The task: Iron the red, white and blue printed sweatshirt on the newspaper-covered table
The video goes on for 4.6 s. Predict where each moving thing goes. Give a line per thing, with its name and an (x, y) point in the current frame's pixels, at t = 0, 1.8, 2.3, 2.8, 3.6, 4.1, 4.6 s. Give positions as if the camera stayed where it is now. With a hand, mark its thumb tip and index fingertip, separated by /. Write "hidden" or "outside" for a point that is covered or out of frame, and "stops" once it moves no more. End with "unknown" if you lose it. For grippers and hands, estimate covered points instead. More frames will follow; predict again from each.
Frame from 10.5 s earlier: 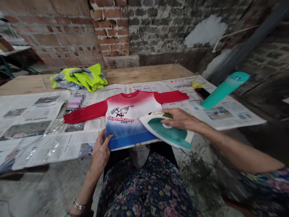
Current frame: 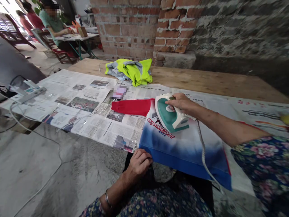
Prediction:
teal and white steam iron: (172, 113) (132, 113) (134, 122) (202, 144) (219, 140) hidden hidden
red, white and blue printed sweatshirt: (183, 136) (174, 135) (174, 135) (170, 135) (174, 128) (193, 128) (202, 127)
left hand: (149, 160)/(153, 162) (111, 109)/(108, 105) (109, 111)/(102, 104) (110, 100)/(107, 90) (164, 96)/(164, 94) (218, 114)/(218, 112) (228, 116)/(229, 117)
right hand: (163, 103)/(164, 104) (123, 105)/(123, 106) (126, 117)/(129, 116) (195, 131)/(193, 128) (210, 129)/(205, 115) unknown

